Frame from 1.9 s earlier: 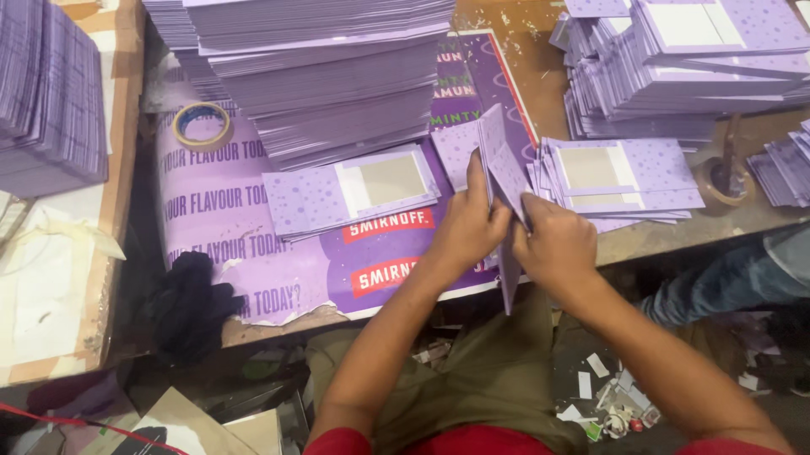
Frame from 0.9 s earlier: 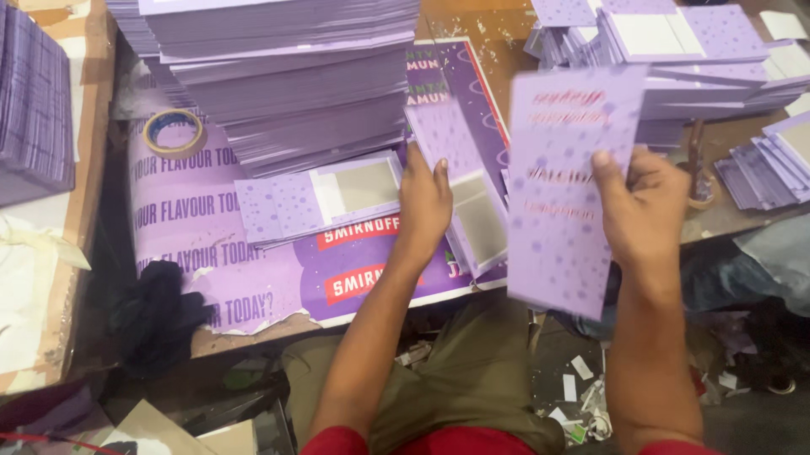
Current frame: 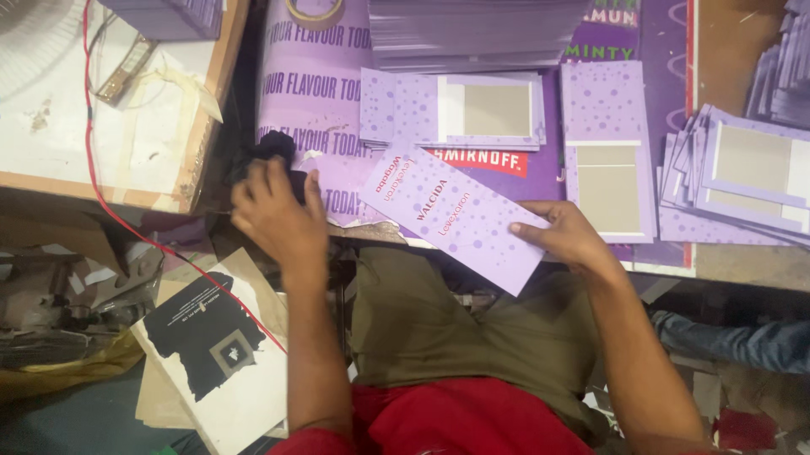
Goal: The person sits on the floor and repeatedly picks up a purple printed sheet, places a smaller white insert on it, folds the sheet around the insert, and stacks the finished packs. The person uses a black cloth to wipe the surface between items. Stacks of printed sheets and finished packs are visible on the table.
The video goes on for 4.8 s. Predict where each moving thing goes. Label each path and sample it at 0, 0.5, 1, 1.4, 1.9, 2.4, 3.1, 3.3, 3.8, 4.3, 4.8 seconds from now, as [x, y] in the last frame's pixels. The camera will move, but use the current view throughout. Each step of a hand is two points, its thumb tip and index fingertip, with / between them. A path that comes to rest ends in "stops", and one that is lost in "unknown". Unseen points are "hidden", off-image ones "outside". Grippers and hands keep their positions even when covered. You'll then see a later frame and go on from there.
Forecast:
black cloth: [275, 164] [419, 184] [416, 182] [352, 173] [426, 198] [479, 213] [313, 177] [308, 180] [295, 184] stops
purple dotted printed card: [456, 217] [441, 232] [446, 235] [435, 228] [427, 223] [430, 215] [430, 225] [455, 203] [438, 210] [477, 216] [431, 209]
left hand: [313, 178]/[280, 164] [419, 217]/[416, 202] [430, 197]/[426, 192] [384, 182]/[381, 179] [447, 229]/[444, 233] [516, 239]/[509, 238] [307, 167]/[292, 174] [298, 164]/[273, 158] [385, 204]/[375, 193] [457, 209]/[446, 190] [383, 197]/[376, 182]
right hand: [514, 230]/[513, 211] [494, 228]/[488, 205] [494, 223]/[489, 203] [492, 221]/[486, 201] [494, 222]/[484, 203] [496, 209]/[483, 197] [501, 227]/[485, 216] [562, 251]/[538, 230] [457, 272]/[443, 227] [452, 234]/[439, 217] [443, 234]/[422, 211]

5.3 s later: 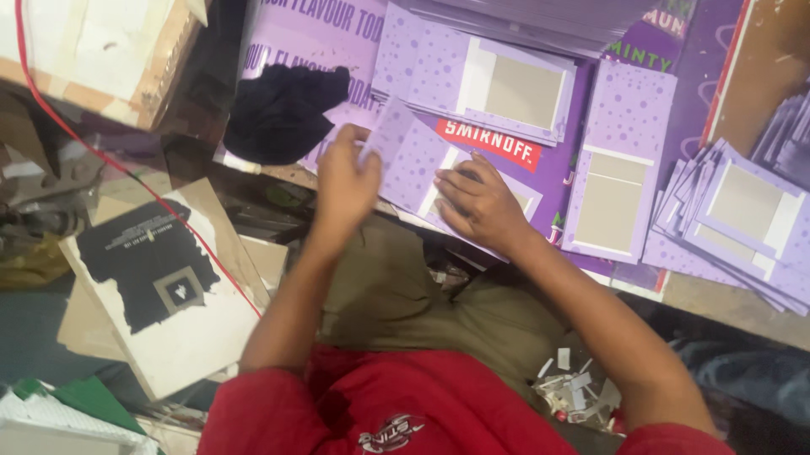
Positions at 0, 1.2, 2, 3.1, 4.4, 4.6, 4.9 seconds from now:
purple dotted printed card: [437, 174] [450, 174] [470, 83] [459, 80] stops
purple dotted printed card: [619, 161] [619, 161] [619, 161] [622, 169] [646, 165] [644, 162] [631, 168]
left hand: [386, 160]/[385, 145] [425, 187]/[419, 160] [396, 71]/[385, 51] [404, 78]/[386, 45] [620, 230]/[636, 220] [620, 231]/[639, 223] [624, 237]/[639, 226]
right hand: [445, 206]/[442, 185] [440, 228]/[436, 183] [501, 151]/[501, 97] [588, 195]/[637, 166] [647, 202]/[645, 168] [644, 203]/[643, 168] [639, 205]/[639, 171]

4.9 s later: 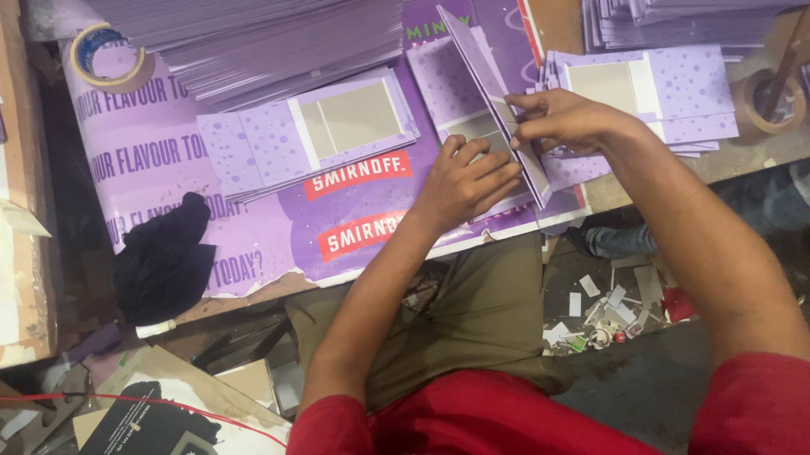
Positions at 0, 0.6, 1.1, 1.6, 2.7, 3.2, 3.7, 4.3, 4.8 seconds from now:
black cloth: [162, 262] [162, 262] [162, 262] [154, 249] [423, 231] [247, 248] [371, 319] [170, 450] [222, 285]
purple dotted printed card: [494, 109] [543, 95] [475, 232] [367, 234] [340, 236] [353, 243] [323, 244] [282, 266] [305, 263]
left hand: [513, 181]/[516, 167] [505, 191]/[488, 183] [378, 211]/[361, 209] [184, 250]/[147, 233] [428, 216]/[418, 202] [271, 228]/[257, 220] [345, 291]/[361, 266] outside/[128, 441] [265, 234]/[259, 229]
right hand: [519, 136]/[507, 102] [570, 119]/[541, 86] [541, 166]/[487, 164] [466, 181]/[421, 200] [430, 221]/[417, 224] [428, 226]/[419, 236] [421, 226]/[410, 230] [408, 253]/[395, 243] [398, 238]/[362, 243]

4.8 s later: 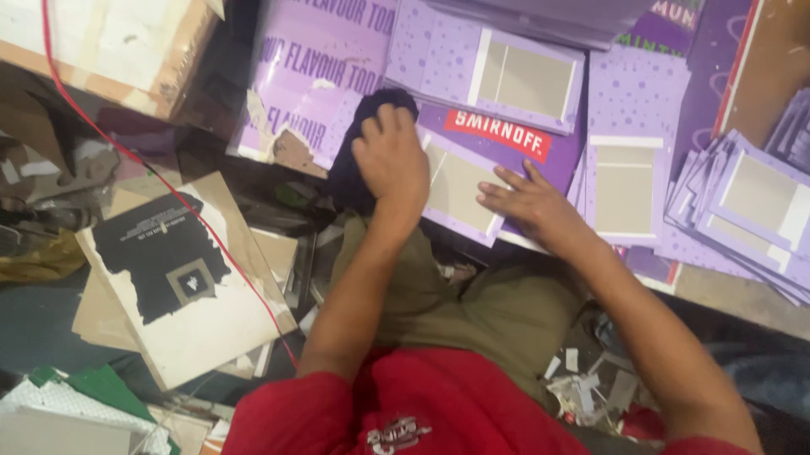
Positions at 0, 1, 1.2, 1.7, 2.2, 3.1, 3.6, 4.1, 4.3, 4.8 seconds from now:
black cloth: [367, 149] [298, 121] stops
purple dotted printed card: [433, 181] [428, 180] [434, 174] [479, 191] [426, 168] [451, 181] [445, 180] [509, 193] [491, 194] [492, 193]
left hand: [415, 135]/[414, 128] [416, 163]/[358, 96] [423, 164]/[362, 100] [477, 178]/[472, 148] [382, 148]/[369, 128] [404, 176]/[400, 165] [391, 181]/[389, 170] [492, 221]/[493, 200] [445, 216]/[441, 202] [455, 229]/[448, 217]
right hand: [509, 215]/[481, 198] [493, 258]/[473, 212] [443, 259]/[431, 193] [438, 250]/[431, 201] [441, 187]/[434, 165] [418, 217]/[410, 187] [409, 216]/[402, 188] [454, 223]/[454, 197] [458, 227]/[455, 202] [454, 230]/[449, 203]

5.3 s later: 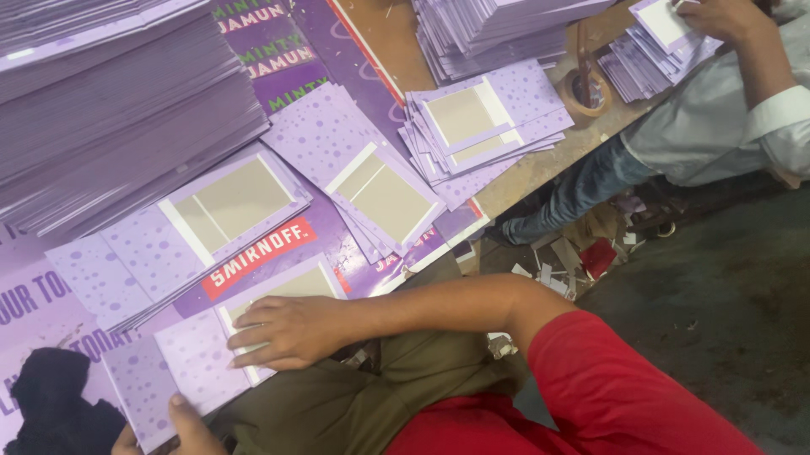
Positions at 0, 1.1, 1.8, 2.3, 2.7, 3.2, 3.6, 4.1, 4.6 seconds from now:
purple dotted printed card: [225, 350] [241, 348] [242, 339] [185, 221] [193, 225] [189, 229] stops
purple dotted printed card: [353, 167] [353, 167] [353, 167] [353, 167] [350, 168] [350, 169] [400, 143] [337, 221] [254, 345]
left hand: [179, 402]/[146, 413] [198, 398]/[175, 399] [171, 415]/[157, 416] [118, 296]/[87, 295] [134, 287]/[45, 305] [135, 287]/[50, 309] [140, 302]/[69, 332] [389, 345]/[358, 325] [170, 398]/[153, 381]
right hand: [268, 368]/[235, 367] [277, 365]/[250, 356] [260, 390]/[226, 375] [340, 212]/[338, 179] [370, 228]/[389, 173] [368, 233]/[365, 152] [408, 152]/[386, 143] [355, 278]/[354, 221] [315, 333]/[280, 293]

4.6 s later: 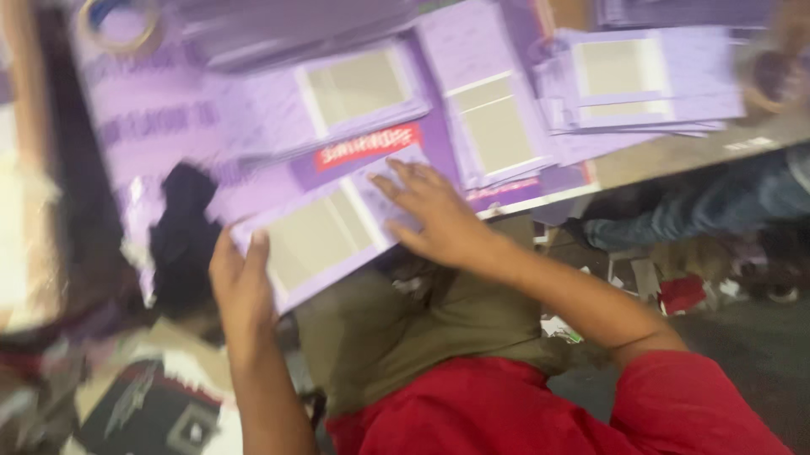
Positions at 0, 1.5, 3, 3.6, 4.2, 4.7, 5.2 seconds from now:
purple dotted printed card: [335, 227] [376, 237] [355, 231] [378, 215] [337, 222] [349, 226] [345, 232]
left hand: [264, 238]/[255, 219] [323, 308]/[288, 294] [310, 230]/[281, 206] [359, 246]/[333, 206] [283, 233]/[257, 229] [299, 230]/[282, 225] [262, 235]/[255, 240]
right hand: [391, 229]/[373, 182] [393, 221]/[378, 200] [376, 251]/[358, 232] [375, 249]/[360, 232] [350, 274]/[319, 236] [344, 274]/[314, 237] [328, 265]/[302, 228]

